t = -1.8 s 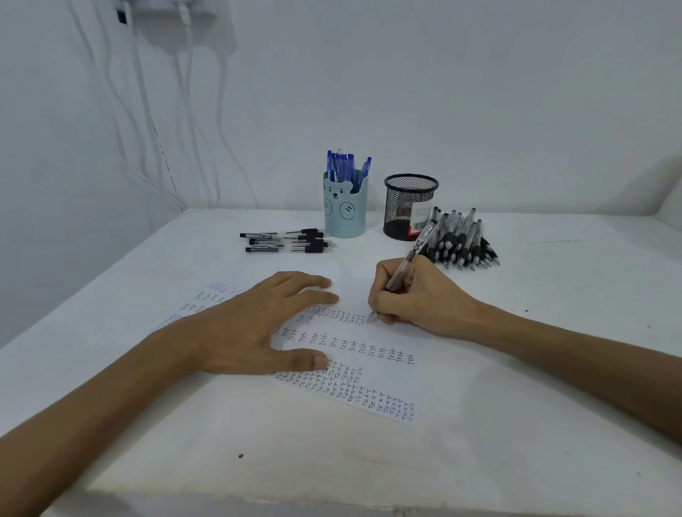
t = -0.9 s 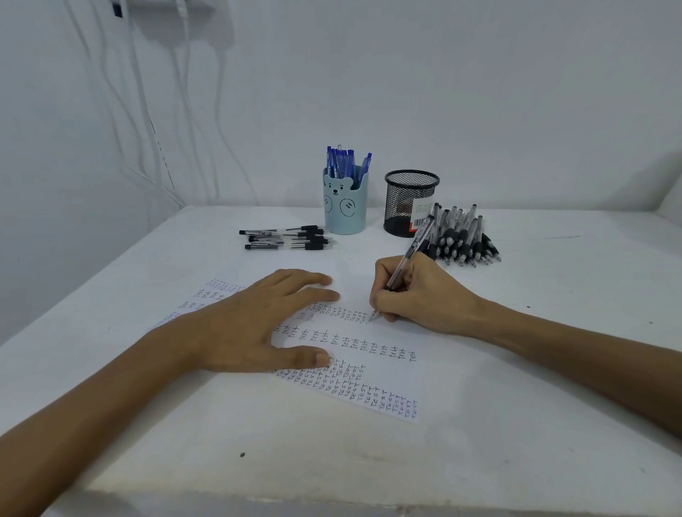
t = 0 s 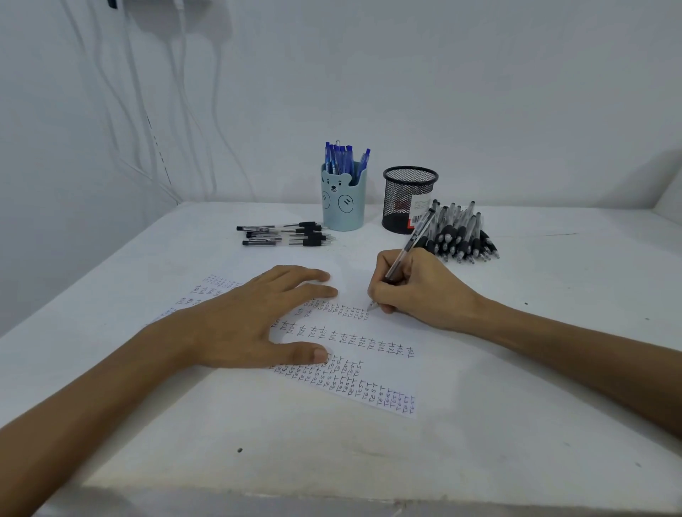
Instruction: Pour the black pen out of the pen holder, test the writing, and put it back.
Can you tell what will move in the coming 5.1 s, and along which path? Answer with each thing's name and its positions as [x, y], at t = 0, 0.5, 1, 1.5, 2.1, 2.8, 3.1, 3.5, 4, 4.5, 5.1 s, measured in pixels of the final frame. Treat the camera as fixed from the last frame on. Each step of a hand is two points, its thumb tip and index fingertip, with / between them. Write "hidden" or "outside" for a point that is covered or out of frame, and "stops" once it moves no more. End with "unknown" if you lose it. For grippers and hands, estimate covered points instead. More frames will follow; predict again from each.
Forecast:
clear pen with black grip: [402, 259] [401, 260] [399, 262] [404, 244] [428, 220] [442, 208] hidden hidden hidden hidden hidden
left hand: [324, 354]/[340, 290] [324, 353]/[340, 289] [323, 353]/[341, 288] [307, 310]/[321, 281] [300, 303]/[314, 275] [300, 311]/[313, 274] [301, 312]/[312, 275] [297, 300]/[307, 270] [290, 287]/[298, 269] [291, 296]/[302, 282] [299, 320]/[305, 278]
right hand: [371, 293]/[378, 296] [373, 295]/[380, 299] [370, 293]/[378, 300] [381, 233]/[383, 238] [422, 191]/[425, 222] [436, 191]/[464, 204] [448, 189]/[469, 205] [386, 211]/[407, 214] [302, 235]/[298, 231] [305, 236]/[302, 231] [326, 199]/[368, 226]

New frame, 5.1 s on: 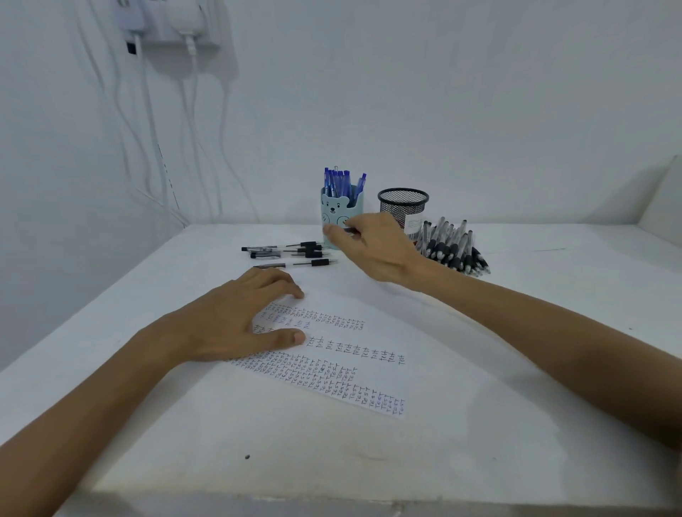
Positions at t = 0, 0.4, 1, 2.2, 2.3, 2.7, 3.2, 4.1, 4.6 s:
clear pen with black grip: [354, 231] [378, 229] [393, 269] [391, 275] [390, 275] [391, 273] [392, 271] [395, 267] [434, 233]
left hand: [301, 334]/[306, 295] [329, 353]/[339, 297] [329, 360]/[340, 301] [328, 360]/[337, 301] [326, 360]/[337, 302] [328, 358]/[337, 300] [328, 359]/[337, 301] [317, 333]/[328, 298] [308, 330]/[320, 292]
right hand: [325, 221]/[365, 245] [371, 210]/[360, 245] [365, 295]/[369, 304] [368, 305]/[372, 313] [368, 307]/[371, 313] [369, 304]/[372, 310] [370, 302]/[373, 309] [386, 253]/[382, 261] [426, 216]/[444, 234]

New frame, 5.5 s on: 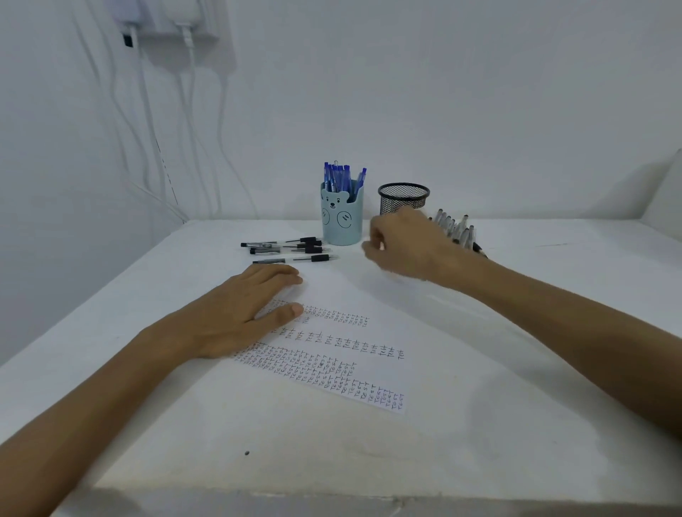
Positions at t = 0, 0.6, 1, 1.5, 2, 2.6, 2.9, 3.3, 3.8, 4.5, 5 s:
clear pen with black grip: [294, 260] [295, 261] [321, 238] [359, 228] [401, 256] [396, 271] [394, 273] [393, 272] [394, 271] [400, 263] [401, 263]
left hand: [296, 305]/[304, 277] [295, 306]/[304, 280] [297, 306]/[305, 282] [314, 325]/[327, 291] [327, 351]/[340, 298] [328, 350]/[339, 299] [328, 350]/[339, 299] [328, 350]/[339, 300] [327, 351]/[339, 300] [328, 351]/[339, 300] [308, 320]/[324, 292]
right hand: [369, 239]/[380, 243] [303, 255]/[301, 251] [297, 247]/[344, 254] [345, 216]/[350, 250] [370, 273]/[374, 283] [374, 304]/[379, 307] [373, 305]/[379, 309] [373, 301]/[381, 307] [375, 301]/[383, 306] [378, 285]/[389, 295] [391, 238]/[390, 253]

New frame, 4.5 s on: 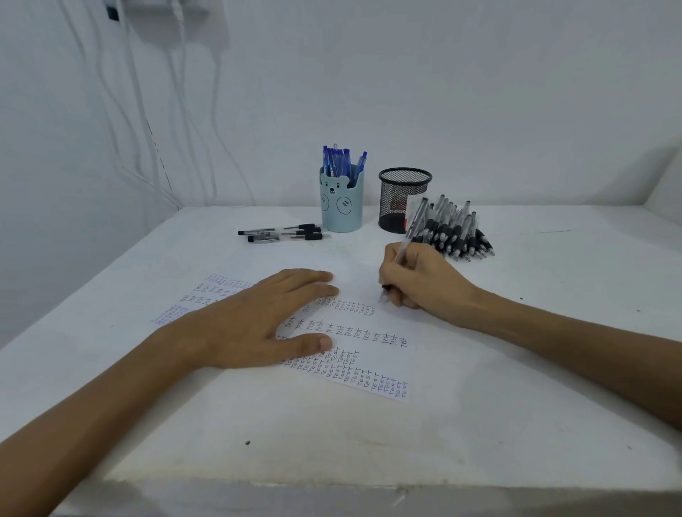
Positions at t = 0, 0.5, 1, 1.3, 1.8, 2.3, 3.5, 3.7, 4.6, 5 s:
clear pen with black grip: [404, 248] [405, 249] [442, 201] hidden hidden hidden hidden hidden hidden hidden
clear pen with black grip: hidden hidden hidden hidden hidden hidden [320, 229] [336, 219] [381, 240] [385, 254]
white paper sheet with handwriting: [303, 320] [303, 320] [303, 320] [303, 320] [303, 320] [303, 320] [303, 320] [303, 320] [288, 309] [287, 310]
left hand: [329, 339]/[340, 287] [309, 308]/[324, 279] [310, 313]/[322, 282] [309, 315]/[323, 281] [311, 316]/[324, 282] [300, 293]/[307, 266] [294, 285]/[305, 280] [297, 293]/[311, 284] [321, 329]/[321, 281] [321, 329]/[323, 281]
right hand: [379, 272]/[391, 282] [394, 223]/[392, 239] [429, 184]/[448, 201] [441, 195]/[453, 201] [428, 194]/[435, 190] [332, 229]/[329, 226] [297, 230]/[344, 245] [302, 218]/[349, 238] [355, 240]/[354, 264] [360, 277]/[368, 287]

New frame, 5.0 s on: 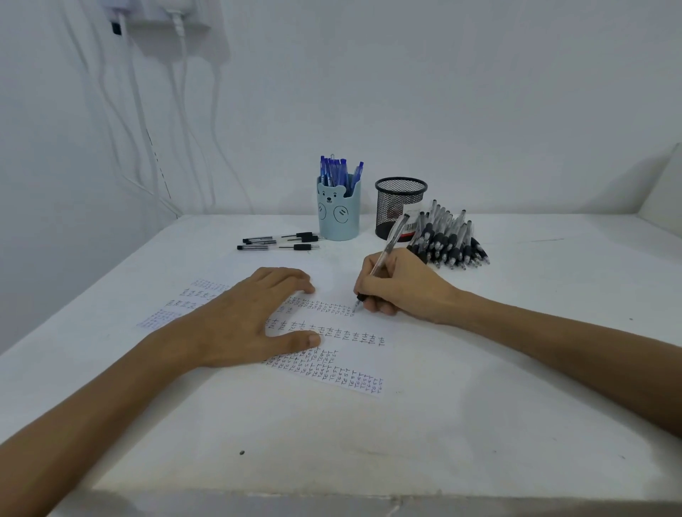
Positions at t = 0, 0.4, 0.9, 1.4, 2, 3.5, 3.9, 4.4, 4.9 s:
clear pen with black grip: [380, 263] [383, 263] [381, 263] [382, 261] [384, 260] [422, 215] hidden hidden hidden
clear pen with black grip: [278, 247] [278, 247] [278, 247] [278, 247] [278, 247] [278, 247] [278, 247] [278, 247] [306, 233]
left hand: [317, 338]/[319, 290] [316, 337]/[317, 291] [315, 337]/[317, 289] [315, 337]/[317, 290] [315, 337]/[318, 290] [314, 337]/[318, 287] [314, 335]/[319, 288] [298, 306]/[305, 285] [291, 301]/[300, 287]
right hand: [356, 286]/[363, 296] [360, 291]/[368, 296] [358, 292]/[367, 297] [359, 288]/[367, 294] [360, 285]/[371, 291] [412, 205]/[437, 198] [414, 205]/[424, 207] [294, 239]/[286, 235] [300, 233]/[303, 225]

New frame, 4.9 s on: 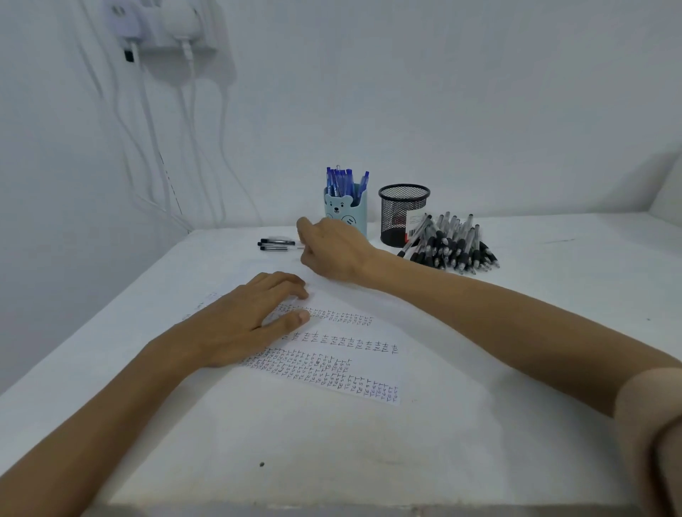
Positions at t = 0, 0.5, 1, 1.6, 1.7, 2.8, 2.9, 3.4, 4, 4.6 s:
clear pen with black grip: [316, 244] [346, 228] [399, 260] [399, 270] [399, 271] [397, 268] [397, 268] [397, 265] [400, 261] [450, 217]
left hand: [304, 312]/[312, 297] [314, 323]/[322, 298] [333, 364]/[341, 302] [333, 362]/[341, 301] [333, 362]/[341, 301] [334, 363]/[342, 302] [333, 363]/[341, 302] [332, 363]/[340, 304] [318, 333]/[327, 299] [318, 337]/[327, 299]
right hand: [309, 244]/[312, 236] [321, 226]/[361, 252] [368, 276]/[371, 280] [374, 302]/[381, 309] [374, 304]/[381, 309] [373, 300]/[383, 306] [373, 301]/[384, 307] [374, 295]/[387, 302] [394, 235]/[383, 254] [435, 207]/[458, 228]

